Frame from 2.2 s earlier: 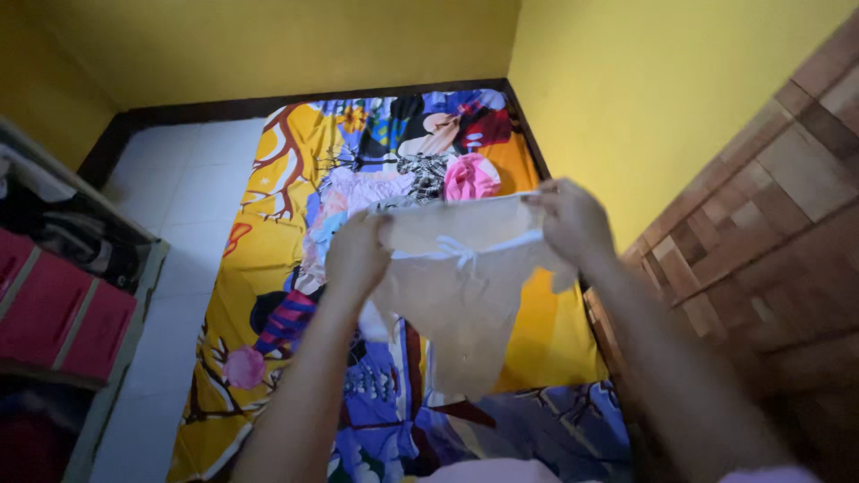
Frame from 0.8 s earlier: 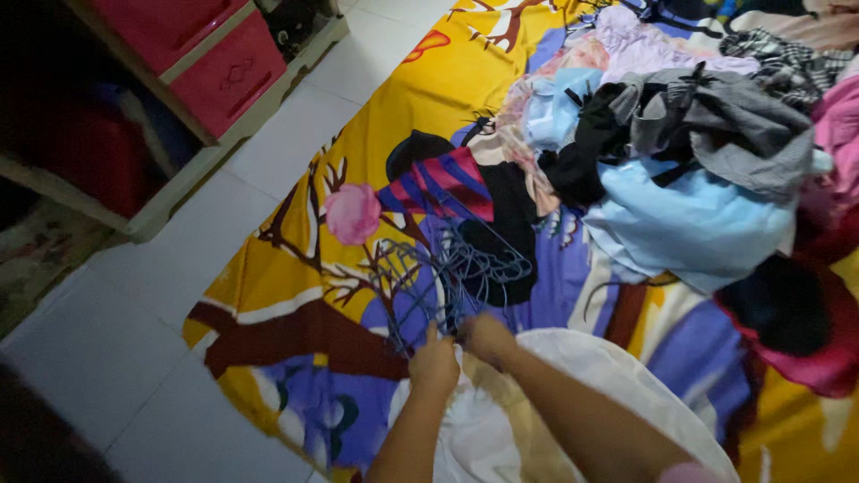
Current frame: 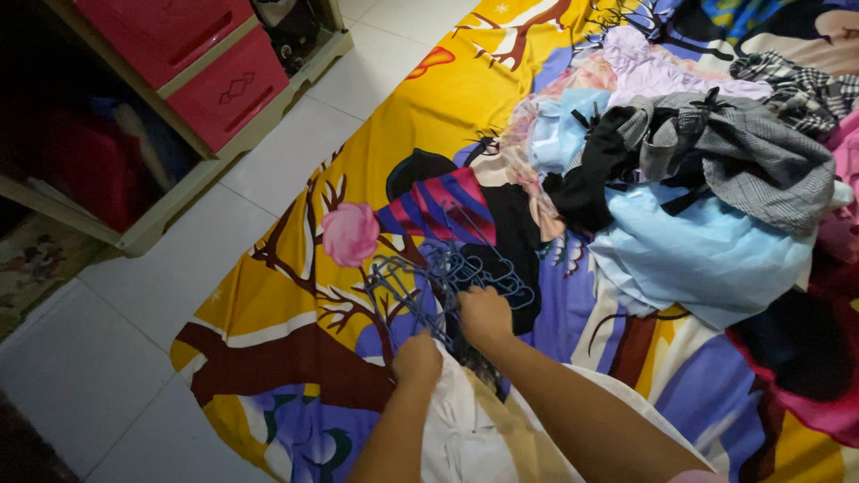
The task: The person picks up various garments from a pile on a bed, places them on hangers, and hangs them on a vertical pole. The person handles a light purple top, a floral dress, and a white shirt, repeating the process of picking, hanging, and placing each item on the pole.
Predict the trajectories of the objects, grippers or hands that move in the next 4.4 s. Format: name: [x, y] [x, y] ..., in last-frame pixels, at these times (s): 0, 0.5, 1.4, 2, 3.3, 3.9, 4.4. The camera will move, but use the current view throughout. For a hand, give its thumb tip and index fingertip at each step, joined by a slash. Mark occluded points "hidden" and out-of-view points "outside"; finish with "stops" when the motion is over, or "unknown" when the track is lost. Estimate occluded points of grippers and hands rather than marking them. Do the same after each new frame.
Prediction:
white short-sleeved shirt: [476, 429] [493, 450] hidden hidden hidden hidden hidden
left hand: [427, 344]/[427, 341] [466, 354]/[456, 350] unknown
right hand: [465, 313]/[461, 305] [465, 304]/[464, 280] unknown

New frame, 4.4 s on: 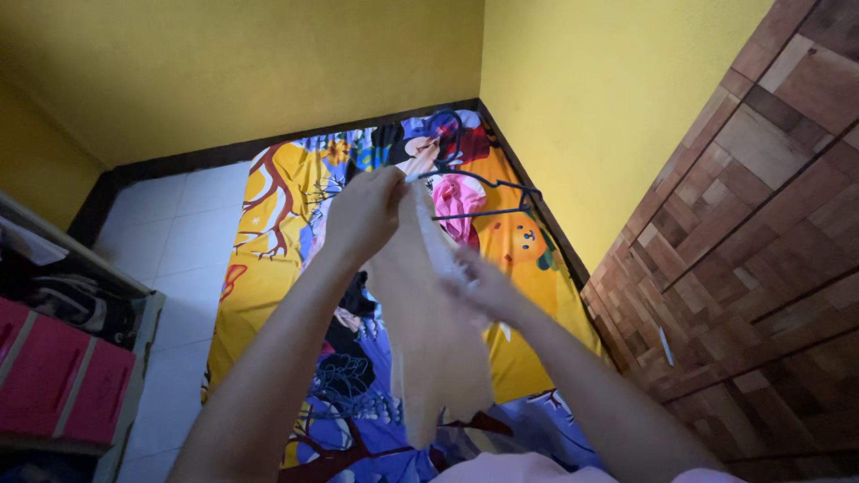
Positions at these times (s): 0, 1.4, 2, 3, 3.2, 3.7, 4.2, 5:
white short-sleeved shirt: [427, 315] [451, 312] [459, 311] [437, 314] [434, 318] [469, 332] [468, 339] [602, 325]
dark blue clothes hanger: [443, 185] [446, 206] [448, 202] [449, 199] [456, 217] [473, 236] [469, 245] [696, 287]
left hand: [402, 190]/[399, 186] [378, 209]/[383, 205] [417, 209]/[420, 197] [413, 201]/[424, 192] [420, 218]/[432, 209] [412, 248]/[414, 234] [429, 254]/[430, 241] [739, 276]/[698, 268]
right hand: [444, 287]/[448, 273] [502, 204]/[498, 191] [504, 198]/[504, 189] [504, 208]/[505, 201] [501, 228]/[500, 219] [510, 233]/[504, 225] [505, 242]/[500, 236] [794, 293]/[789, 287]

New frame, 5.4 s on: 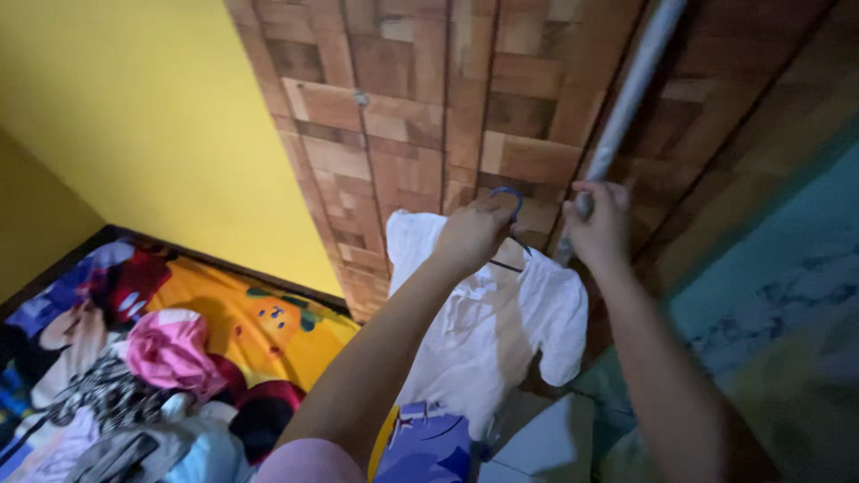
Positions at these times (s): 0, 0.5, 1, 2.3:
white short-sleeved shirt: [486, 322] [501, 295] [290, 367] outside
dark blue clothes hanger: [502, 244] [489, 234] [223, 290] hidden
long gray pole: [604, 154] [569, 140] [294, 262] outside
left hand: [515, 227]/[504, 221] [489, 229]/[482, 220] [216, 273]/[216, 275] unknown
right hand: [566, 206]/[579, 188] [539, 171]/[564, 156] [304, 269]/[302, 238] outside

